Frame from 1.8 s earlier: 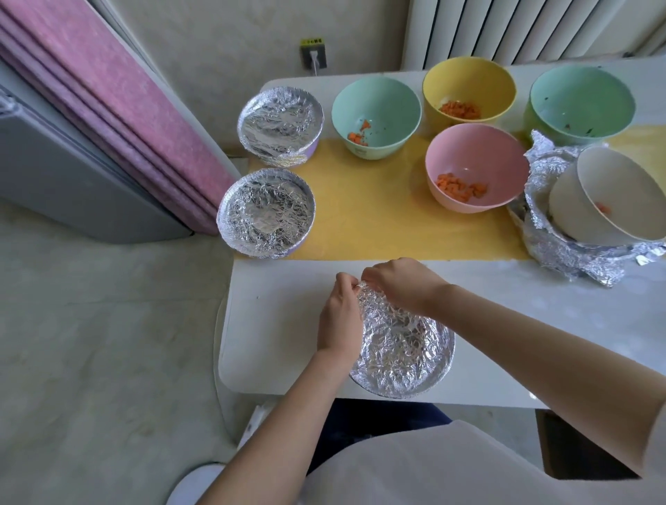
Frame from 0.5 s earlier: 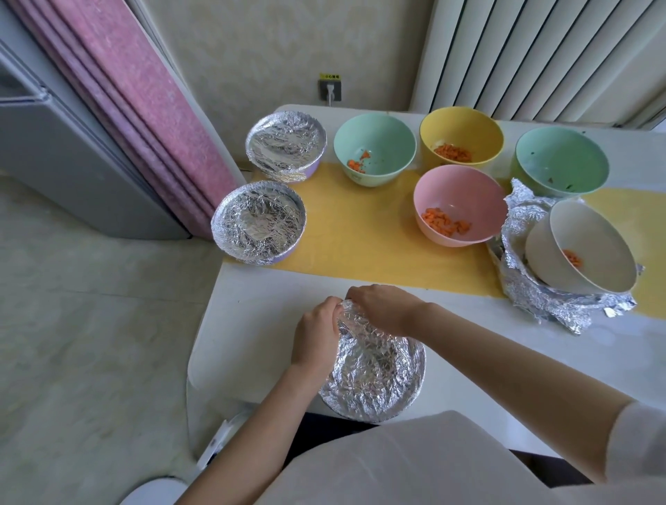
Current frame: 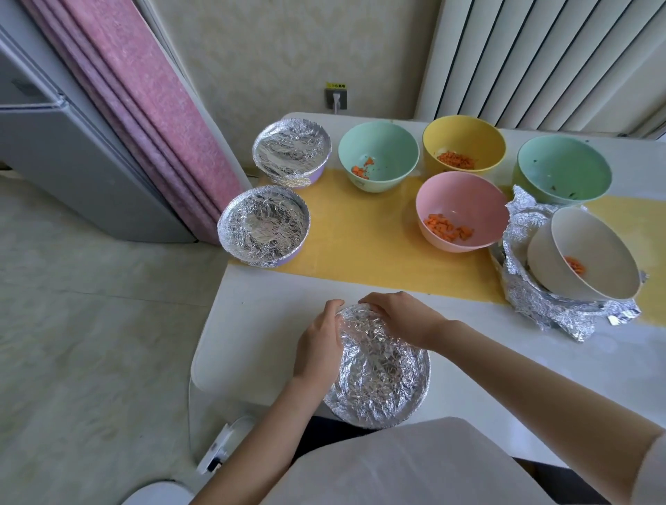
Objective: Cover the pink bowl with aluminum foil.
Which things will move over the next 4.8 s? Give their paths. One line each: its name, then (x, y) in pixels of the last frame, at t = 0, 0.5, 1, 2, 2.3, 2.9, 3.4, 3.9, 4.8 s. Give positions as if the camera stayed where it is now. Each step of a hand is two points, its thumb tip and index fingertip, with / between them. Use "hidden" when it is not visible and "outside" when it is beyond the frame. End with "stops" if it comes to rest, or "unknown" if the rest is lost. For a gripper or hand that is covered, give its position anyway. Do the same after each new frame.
left hand: (336, 312)/(339, 298) (344, 313)/(349, 317) (345, 314)/(352, 311) (340, 308)/(348, 302) (340, 310)/(349, 304) (347, 312)/(349, 314) (351, 305)/(352, 308) (361, 306)/(355, 297) (353, 317)/(359, 315)
right hand: (377, 305)/(360, 301) (375, 308)/(373, 318) (377, 308)/(368, 311) (382, 300)/(375, 300) (390, 302)/(388, 312) (385, 303)/(374, 298) (387, 304)/(369, 301) (403, 316)/(364, 294) (377, 308)/(364, 293)

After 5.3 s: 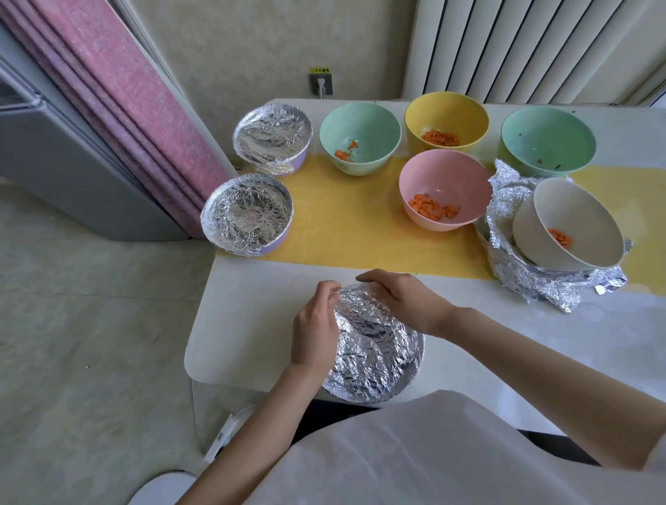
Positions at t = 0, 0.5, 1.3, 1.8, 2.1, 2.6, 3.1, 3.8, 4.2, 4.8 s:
left hand: (326, 303)/(335, 289) (320, 302)/(332, 287) (324, 296)/(331, 286) (329, 305)/(344, 286) (325, 296)/(337, 279) (312, 300)/(319, 288) (327, 287)/(336, 283) (330, 298)/(336, 303) (332, 303)/(340, 300) (342, 295)/(348, 288)
right hand: (370, 281)/(357, 278) (373, 284)/(350, 276) (378, 286)/(359, 279) (381, 293)/(353, 280) (374, 279)/(363, 276) (380, 281)/(370, 279) (359, 277)/(352, 276) (374, 288)/(363, 292) (370, 293)/(348, 286) (361, 293)/(351, 291)

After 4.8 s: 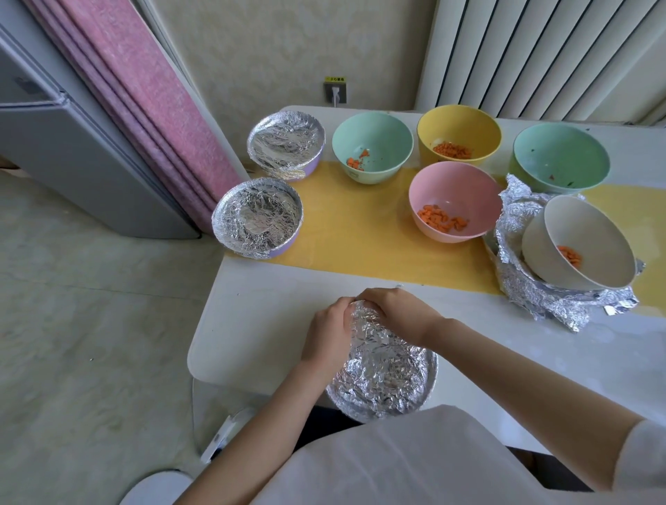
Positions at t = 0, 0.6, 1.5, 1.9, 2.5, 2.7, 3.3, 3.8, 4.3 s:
foil-covered bowl: (381, 362) (382, 361) (376, 362) (368, 372) (334, 351) (337, 354) (337, 358) (339, 359) (318, 337)
left hand: (347, 302)/(354, 296) (347, 305)/(350, 306) (325, 321)/(336, 301) (317, 330)/(330, 307) (284, 314)/(294, 293) (286, 318)/(293, 300) (304, 303)/(315, 296) (313, 301)/(313, 303) (302, 282)/(306, 284)
right hand: (366, 301)/(356, 299) (387, 304)/(375, 310) (391, 305)/(376, 299) (360, 307)/(352, 296) (359, 299)/(356, 297) (358, 301)/(352, 297) (347, 300)/(339, 305) (349, 300)/(344, 305) (324, 280)/(321, 280)

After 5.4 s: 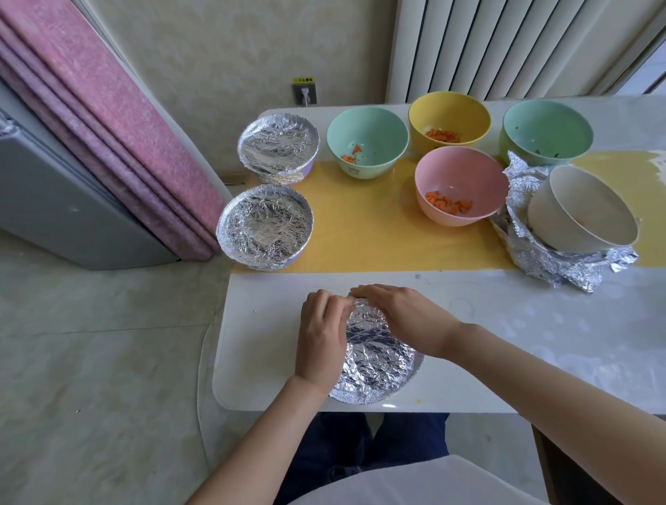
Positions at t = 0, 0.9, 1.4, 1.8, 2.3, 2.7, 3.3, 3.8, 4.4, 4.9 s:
foil-covered bowl: (370, 352) (371, 340) (364, 333) (365, 334) (367, 338) (367, 337) (374, 337) (372, 338) (372, 339) (375, 345)
left hand: (346, 303)/(349, 303) (327, 293)/(328, 297) (306, 305)/(311, 288) (331, 285)/(333, 271) (327, 285)/(338, 275) (322, 290)/(338, 271) (323, 294)/(333, 279) (335, 287)/(338, 271) (329, 292)/(336, 298) (331, 297)/(337, 298)
right hand: (383, 303)/(350, 285) (373, 281)/(362, 278) (380, 279)/(374, 280) (365, 272)/(356, 265) (364, 277)/(354, 282) (356, 277)/(351, 284) (376, 280)/(355, 277) (378, 278)/(365, 276) (387, 284)/(369, 282) (379, 286)/(355, 284)

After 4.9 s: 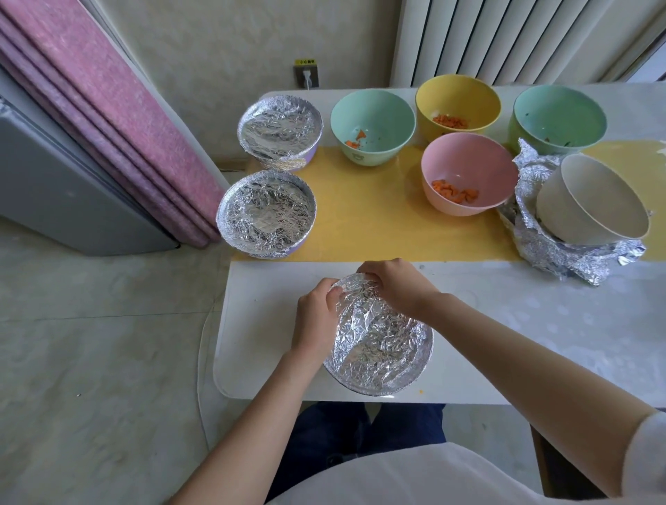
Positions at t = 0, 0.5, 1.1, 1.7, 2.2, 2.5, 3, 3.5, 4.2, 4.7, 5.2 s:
foil-covered bowl: (378, 335) (380, 340) (380, 341) (381, 343) (387, 341) (386, 353) (389, 355) stops
left hand: (333, 286)/(340, 287) (327, 292)/(338, 283) (330, 296)/(337, 281) (326, 301)/(333, 293) (334, 304)/(335, 287) (337, 300)/(353, 283) (338, 310)/(349, 292) (331, 327)/(340, 300) (343, 301)/(355, 288) (338, 305)/(349, 288) (339, 307)/(354, 283)
right hand: (382, 276)/(358, 274) (370, 281)/(349, 278) (365, 276)/(357, 279) (379, 287)/(354, 277) (388, 278)/(374, 278) (374, 286)/(359, 282) (372, 288)/(362, 280) (384, 286)/(375, 278) (382, 287)/(373, 289) (378, 287)/(367, 287) (393, 286)/(387, 291)

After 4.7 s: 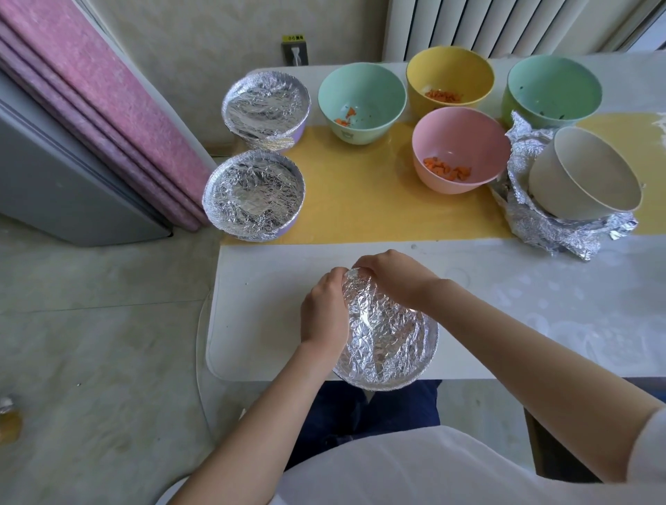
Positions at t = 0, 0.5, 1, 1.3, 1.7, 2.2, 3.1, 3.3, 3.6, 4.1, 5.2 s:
foil-covered bowl: (383, 330) (384, 330) (382, 335) (382, 335) (388, 335) (393, 330) (392, 336) (392, 335) (392, 331) (381, 312) (384, 317)
left hand: (330, 286)/(341, 269) (331, 288)/(345, 263) (339, 277)/(350, 271) (339, 279)/(350, 270) (334, 290)/(347, 269) (348, 285)/(351, 269) (351, 276)/(359, 270) (352, 276)/(350, 277) (343, 280)/(348, 279) (345, 263)/(355, 252) (362, 266)/(367, 262)
right hand: (369, 266)/(359, 268) (384, 266)/(379, 271) (381, 268)/(370, 270) (375, 269)/(368, 275) (386, 269)/(373, 271) (388, 264)/(379, 263) (392, 273)/(369, 267) (382, 269)/(365, 266) (387, 263)/(379, 263) (387, 254)/(374, 248) (409, 277)/(377, 261)

